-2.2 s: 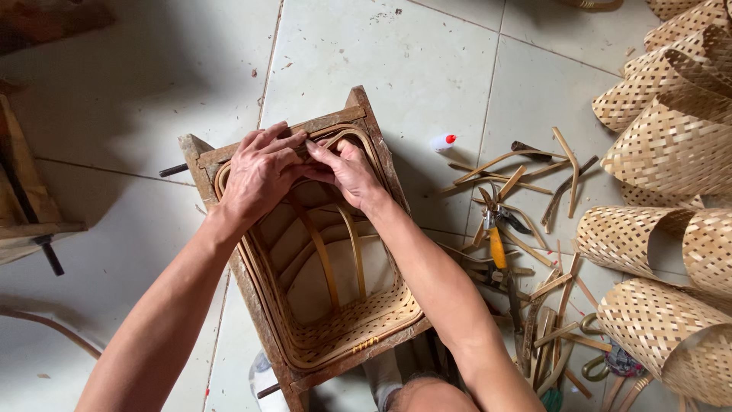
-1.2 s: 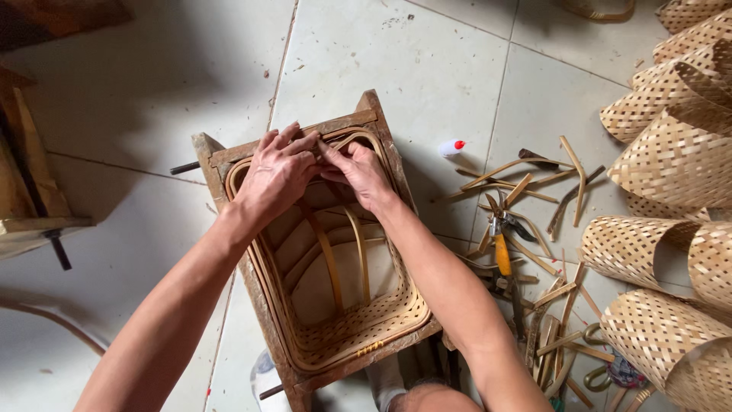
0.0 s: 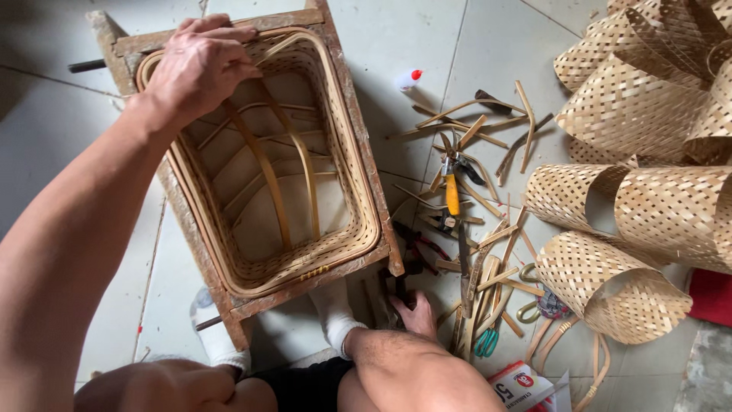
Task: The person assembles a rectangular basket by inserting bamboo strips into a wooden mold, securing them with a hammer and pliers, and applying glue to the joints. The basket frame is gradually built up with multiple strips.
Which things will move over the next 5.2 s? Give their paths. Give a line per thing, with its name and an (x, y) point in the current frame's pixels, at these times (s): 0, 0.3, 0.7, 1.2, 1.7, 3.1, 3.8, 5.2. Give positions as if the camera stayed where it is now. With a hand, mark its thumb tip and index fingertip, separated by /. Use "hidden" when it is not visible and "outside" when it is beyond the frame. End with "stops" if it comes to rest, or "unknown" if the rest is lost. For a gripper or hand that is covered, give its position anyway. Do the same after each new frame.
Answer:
wooden mold holding a woven basket: (261, 166) (261, 167) (257, 172) (255, 172) (253, 172) (253, 173) (249, 173) (250, 179)
ball-peen hammer: (398, 298) (421, 294) (357, 317) (367, 288) (410, 251) (278, 245) (264, 268) (319, 244)
left hand: (255, 73)/(244, 76) (255, 73)/(246, 74) (250, 78)/(241, 75) (248, 75)/(238, 77) (243, 75)/(239, 74) (233, 74)/(232, 70) (224, 68)/(216, 69) (223, 71)/(222, 75)
right hand: (394, 298)/(409, 295) (419, 304)/(424, 308) (380, 319)/(376, 305) (380, 301)/(378, 284) (414, 278)/(424, 265) (292, 268)/(285, 259) (287, 272)/(284, 269) (338, 267)/(325, 242)

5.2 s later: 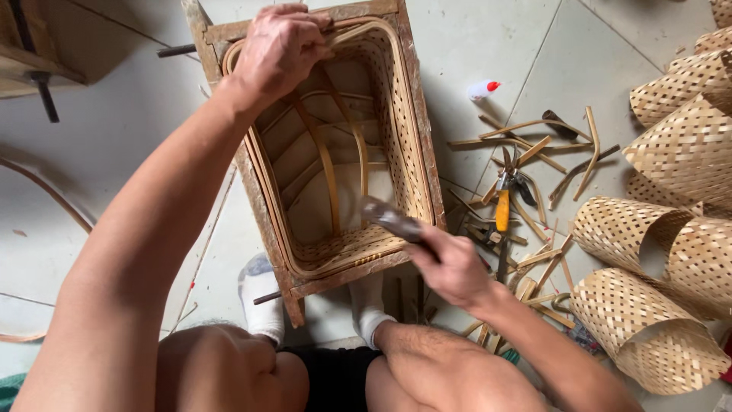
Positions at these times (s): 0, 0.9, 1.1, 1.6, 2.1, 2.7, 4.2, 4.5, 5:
wooden mold holding a woven basket: (326, 154) (324, 152) (326, 159) (333, 169) (338, 168) (336, 169) (347, 175) stops
ball-peen hammer: (406, 229) (453, 264) (467, 250) (458, 285) (456, 62) (478, 120) (543, 222) (463, 296) (457, 287)
left hand: (326, 45)/(324, 48) (326, 44)/(324, 47) (326, 50)/(328, 47) (320, 60)/(324, 55) (331, 61)/(330, 50) (325, 60)/(329, 52) (341, 68)/(336, 63) (339, 67)/(337, 59) (330, 72)/(328, 63)
right hand: (407, 254)/(401, 229) (452, 278)/(457, 254) (462, 263)/(462, 253) (452, 297)/(447, 300) (455, 88)/(441, 80) (476, 144)/(468, 137) (529, 242)/(540, 227) (466, 287)/(472, 286) (501, 242)/(501, 228)

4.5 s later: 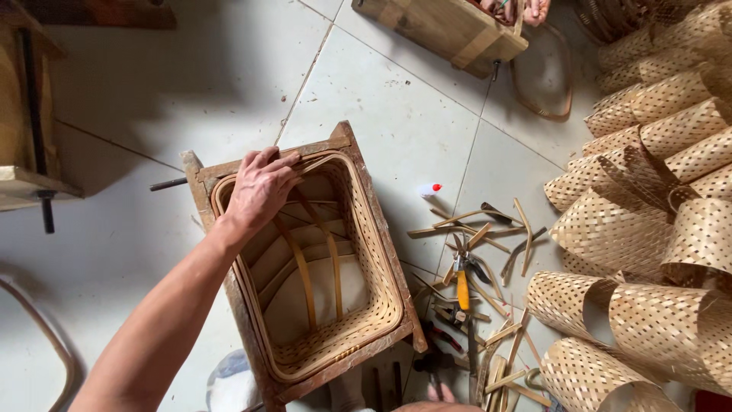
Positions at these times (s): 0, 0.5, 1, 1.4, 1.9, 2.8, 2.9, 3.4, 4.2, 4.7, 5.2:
wooden mold holding a woven basket: (307, 265) (305, 266) (311, 260) (313, 255) (308, 258) (316, 256) (314, 258) (295, 255) (298, 247) (296, 255) (295, 255)
long bent bamboo strip: (460, 229) (460, 229) (460, 229) (460, 229) (460, 229) (460, 229) (460, 229) (460, 229) (445, 230) (461, 238) (456, 255)
left hand: (296, 181)/(295, 176) (289, 186)/(287, 180) (292, 187)/(287, 180) (291, 184)/(287, 179) (289, 181)/(287, 174) (293, 181)/(290, 163) (291, 178)/(289, 161) (285, 175)/(282, 160) (284, 175)/(280, 157) (284, 174)/(279, 157) (284, 172)/(282, 162)
right hand: (435, 362)/(441, 361) (448, 313)/(447, 300) (233, 279)/(231, 270) (238, 269)/(235, 266) (236, 269)/(234, 262) (375, 220)/(351, 213) (372, 222)/(347, 215) (356, 155)/(339, 149) (430, 239)/(421, 228) (442, 226)/(438, 223) (445, 177)/(456, 148)

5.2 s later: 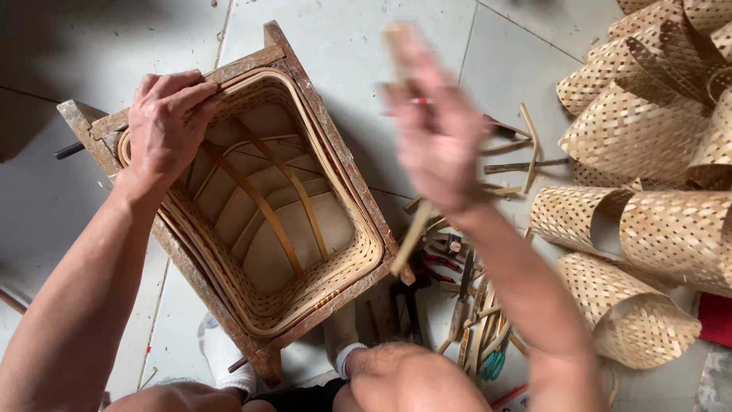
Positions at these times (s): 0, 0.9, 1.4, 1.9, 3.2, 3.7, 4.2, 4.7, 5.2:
wooden mold holding a woven basket: (249, 204) (252, 202) (268, 204) (269, 204) (221, 237) (232, 236) (220, 222) (263, 229) (259, 218)
ball-peen hammer: (409, 309) (409, 309) (409, 309) (409, 309) hidden (437, 378) (457, 315) (317, 221) (194, 273)
long bent bamboo strip: (429, 195) (328, 173) (327, 185) (326, 181) (222, 178) stops
left hand: (217, 103)/(213, 91) (217, 105)/(212, 79) (224, 109)/(239, 76) (206, 107)/(239, 80) (88, 273)/(48, 298) (101, 268)/(70, 287) (111, 269)/(84, 288) (156, 268)/(117, 281) (145, 261)/(122, 266)
right hand: (404, 91)/(414, 44) (269, 98)/(259, 70) (247, 117)/(243, 100) (247, 120)/(240, 102) (408, 288)/(412, 282) (405, 403)/(393, 390) (467, 324)/(466, 319) (323, 216)/(305, 256) (202, 261)/(185, 300)

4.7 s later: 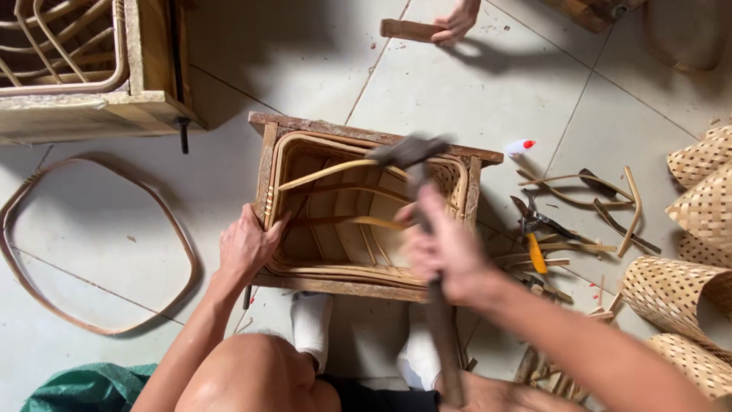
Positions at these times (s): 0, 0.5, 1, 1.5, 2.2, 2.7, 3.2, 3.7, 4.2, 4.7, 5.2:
wooden mold holding a woven basket: (366, 209) (364, 201) (358, 208) (353, 200) (360, 199) (366, 198) (360, 201) (356, 198) (341, 203) (349, 201) (341, 204)
ball-peen hammer: (423, 200) (315, 218) (322, 135) (261, 141) (249, 180) (254, 252) (271, 251) (244, 176) (508, 253) (496, 278) (481, 321)
left hand: (286, 215)/(256, 218) (278, 209)/(260, 210) (269, 186)/(249, 167) (270, 198)/(238, 171) (265, 210)/(249, 201) (281, 182)/(262, 184) (282, 190)/(255, 181) (267, 213)/(247, 195) (351, 295)/(355, 255) (359, 294)/(353, 267) (371, 271)/(365, 264)
right hand: (432, 194)/(407, 226) (324, 214)/(303, 241) (333, 157)/(331, 173) (288, 159)/(290, 164) (275, 197)/(281, 196) (285, 268)/(287, 249) (300, 269)/(301, 256) (274, 192)/(280, 186) (504, 278)/(495, 279) (491, 299)/(487, 296) (482, 339)/(483, 323)

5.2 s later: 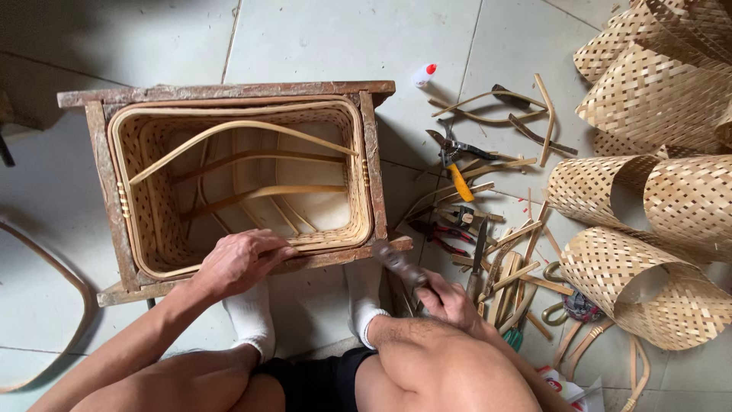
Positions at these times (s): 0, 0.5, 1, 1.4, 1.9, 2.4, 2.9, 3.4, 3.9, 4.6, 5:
wooden mold holding a woven basket: (240, 187) (246, 191) (246, 190) (239, 190) (229, 177) (241, 174) (241, 190) (249, 192) (234, 189) stops
ball-peen hammer: (409, 272) (380, 257) (389, 261) (407, 246) (429, 278) (419, 287) (419, 287) (419, 287) (419, 287) (419, 287) hidden
red-handled pliers: (444, 236) (444, 236) (444, 236) (444, 236) (444, 236) (444, 236) (449, 240) (467, 231) (350, 166) (342, 155) (338, 153)
left hand: (292, 252)/(287, 245) (294, 248)/(285, 243) (292, 274)/(288, 239) (294, 286)/(290, 239) (299, 146)/(294, 75) (324, 108)/(309, 50) (344, 118)/(315, 91) (345, 110)/(331, 76) (326, 98)/(336, 56) (331, 98)/(332, 58) (323, 92)/(330, 61)
right hand: (420, 287)/(419, 271) (386, 273)/(379, 252) (398, 276)/(394, 253) (413, 266)/(411, 256) (425, 287)/(433, 279) (429, 269)/(437, 261) (450, 253)/(462, 241) (457, 226)/(451, 223) (346, 181)/(341, 162) (340, 163)/(336, 147) (341, 169)/(336, 170)

